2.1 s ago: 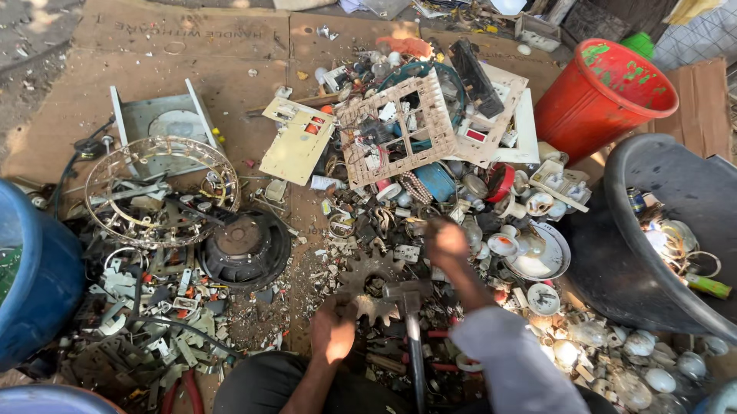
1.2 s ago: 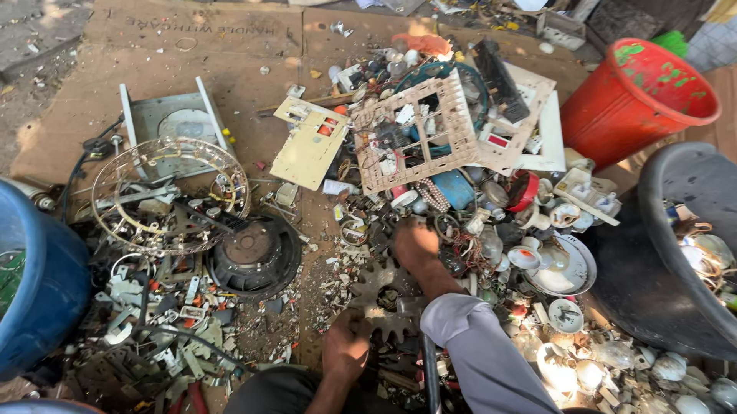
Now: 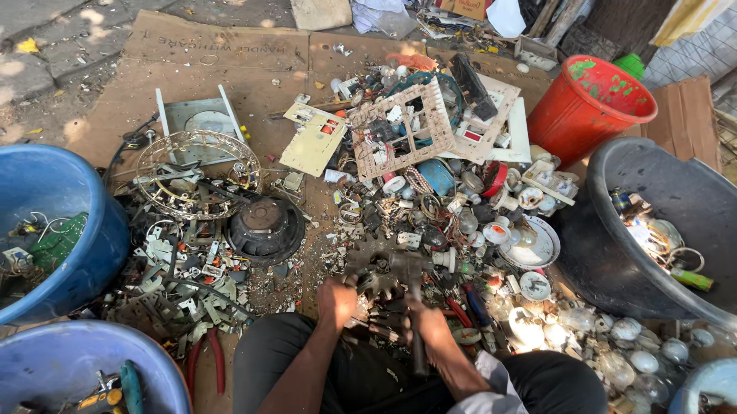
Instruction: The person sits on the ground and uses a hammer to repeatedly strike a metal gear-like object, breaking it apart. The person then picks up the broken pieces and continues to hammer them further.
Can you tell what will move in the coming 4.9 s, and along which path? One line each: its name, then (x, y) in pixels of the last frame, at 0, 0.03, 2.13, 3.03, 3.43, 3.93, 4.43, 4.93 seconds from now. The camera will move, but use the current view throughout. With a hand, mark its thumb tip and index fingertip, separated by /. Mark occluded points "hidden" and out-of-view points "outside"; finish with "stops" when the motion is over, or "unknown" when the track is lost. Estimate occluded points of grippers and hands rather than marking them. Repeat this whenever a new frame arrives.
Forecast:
small scrap electrical part: (360, 299) (361, 299) (382, 302) (380, 318) (390, 299) (387, 297) (395, 317) hidden
left hand: (354, 276)/(349, 286) (354, 276)/(349, 283) (361, 297)/(374, 285) (373, 314)/(371, 307) (267, 259)/(266, 263) (289, 259)/(285, 257) (347, 272)/(340, 268) (335, 257)/(327, 255)
right hand: (409, 301)/(403, 309) (408, 299)/(404, 305) (407, 292)/(404, 292) (400, 291)/(396, 293) (397, 279)/(391, 282) (387, 281)/(384, 284) (408, 289)/(403, 295) (473, 230)/(469, 226)

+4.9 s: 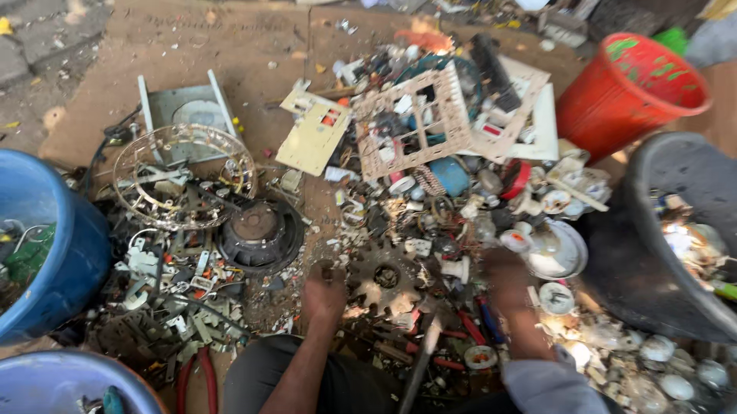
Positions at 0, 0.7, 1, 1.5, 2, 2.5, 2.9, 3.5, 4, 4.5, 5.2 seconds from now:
beige switchboard panel with cutouts: (412, 122) (412, 122) (412, 122) (412, 122) (412, 122) (412, 122) (412, 122) (412, 122) (444, 118) (532, 169) (505, 180)
beaded necklace with gold clasp: (430, 181) (430, 181) (430, 181) (430, 181) (430, 181) (427, 176) (413, 199) (362, 258) (366, 202) (404, 212) (404, 232)
pale yellow switch plate: (314, 133) (314, 133) (314, 133) (314, 133) (314, 133) (314, 133) (314, 133) (314, 133) (317, 114) (327, 127) (327, 127)
left hand: (338, 272)/(329, 267) (342, 279)/(335, 268) (327, 278)/(318, 267) (317, 264)/(308, 250) (349, 274)/(339, 258) (351, 270)/(341, 258) (355, 269)/(348, 263) (370, 285)/(371, 288) (378, 279)/(373, 293) (360, 262)/(364, 268) (359, 280)/(354, 265)
right hand: (496, 244)/(490, 239) (242, 305)/(250, 287) (295, 285)/(300, 274) (645, 408)/(648, 390) (428, 248)/(436, 246) (428, 190)/(435, 184) (419, 224)/(424, 225) (388, 286)/(392, 260) (470, 118)/(483, 119) (565, 177)/(565, 179) (444, 316)/(446, 305)

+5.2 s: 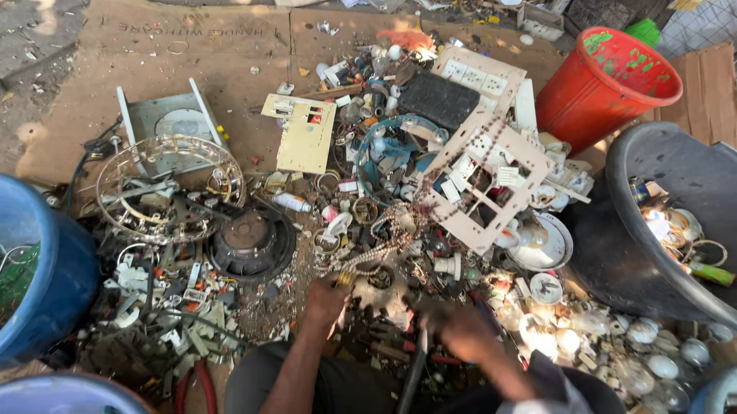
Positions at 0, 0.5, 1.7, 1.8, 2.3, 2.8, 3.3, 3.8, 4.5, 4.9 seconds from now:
metal-handled hammer: (421, 345) (433, 349) (447, 314) (459, 312) (456, 310) (459, 309) (451, 314) (453, 313) (451, 316) (471, 311)
beaded necklace with gold clasp: (389, 239) (418, 238) (413, 236) (414, 239) (413, 237) (414, 237) stops
left hand: (347, 290)/(342, 275) (433, 290)/(433, 283) (398, 281)/(401, 276) (396, 280)/(401, 276) (398, 280)/(402, 277) stops
right hand: (434, 321)/(436, 310) (430, 342)/(421, 340) (443, 323)/(448, 303) (449, 321)/(458, 303) (449, 329)/(463, 305) (449, 323)/(463, 301) (443, 324)/(453, 308) (443, 337)/(453, 314) (438, 337)/(445, 320) (458, 326)/(473, 302)

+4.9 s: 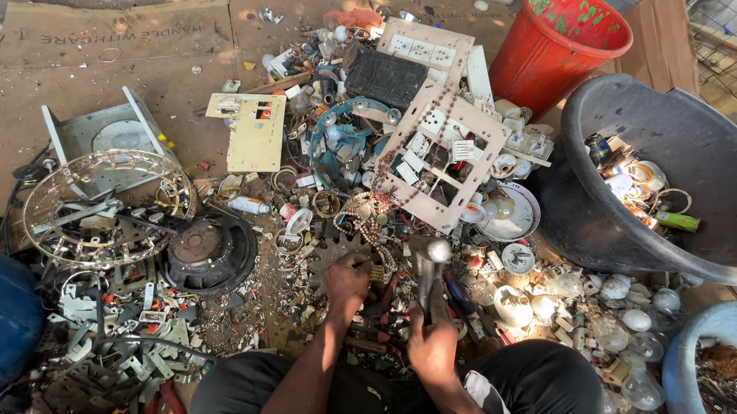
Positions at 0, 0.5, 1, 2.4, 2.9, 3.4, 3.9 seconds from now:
metal-handled hammer: (427, 290) (421, 294) (415, 297) (413, 297) (418, 306) (409, 301) (398, 303)
left hand: (363, 264)/(369, 261) (366, 264)/(370, 261) (368, 265)/(369, 261) (349, 267)/(352, 263) (360, 278)/(364, 273) stops
right hand: (416, 307)/(430, 280) (414, 311)/(418, 291) (408, 317)/(416, 298) (408, 317)/(420, 291) (407, 327)/(422, 298) (402, 328)/(411, 300) (400, 326)/(410, 296)

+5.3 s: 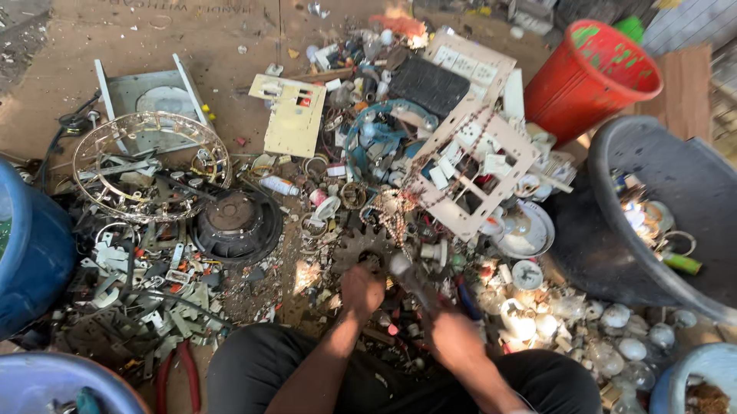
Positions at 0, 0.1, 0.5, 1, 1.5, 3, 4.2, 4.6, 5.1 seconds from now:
metal-handled hammer: (423, 293) (426, 298) (427, 292) (433, 290) (435, 297) (444, 356) outside stops
beaded necklace with gold clasp: (394, 216) (392, 216) (395, 212) (396, 214) (396, 214) (407, 226) (423, 254) (420, 253) (424, 258)
left hand: (377, 269)/(381, 268) (381, 275)/(379, 271) (382, 274)/(381, 268) (384, 265)/(385, 258) (388, 266)/(385, 260) (394, 277)/(399, 271) (417, 314)/(407, 311) (417, 332)/(399, 335) (410, 318)/(391, 337)
right hand: (431, 319)/(434, 296) (432, 321)/(432, 302) (427, 313)/(435, 298) (434, 314)/(432, 291) (431, 317)/(435, 289) (413, 339)/(413, 337) (408, 366)/(401, 376) (405, 349)/(399, 352) (407, 353)/(410, 353)

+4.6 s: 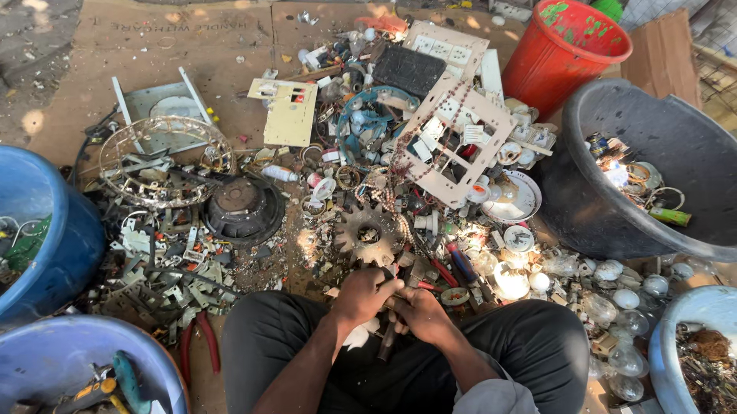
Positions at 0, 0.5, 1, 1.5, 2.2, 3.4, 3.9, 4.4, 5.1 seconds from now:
left hand: (397, 283)/(384, 290) (392, 274)/(378, 294) (373, 262)/(371, 264) (397, 288)/(397, 286) (369, 261)/(359, 252) (323, 250)/(329, 265) (339, 254)/(346, 257) (333, 260)/(343, 262) (342, 262)/(342, 270)
right hand: (389, 301)/(385, 306) (391, 305)/(395, 306) (393, 320)/(385, 327) (401, 307)/(400, 306) (383, 319)/(380, 330) (358, 277)/(353, 276) (358, 294)/(361, 297) (354, 303)/(355, 315) (352, 297)/(355, 318)

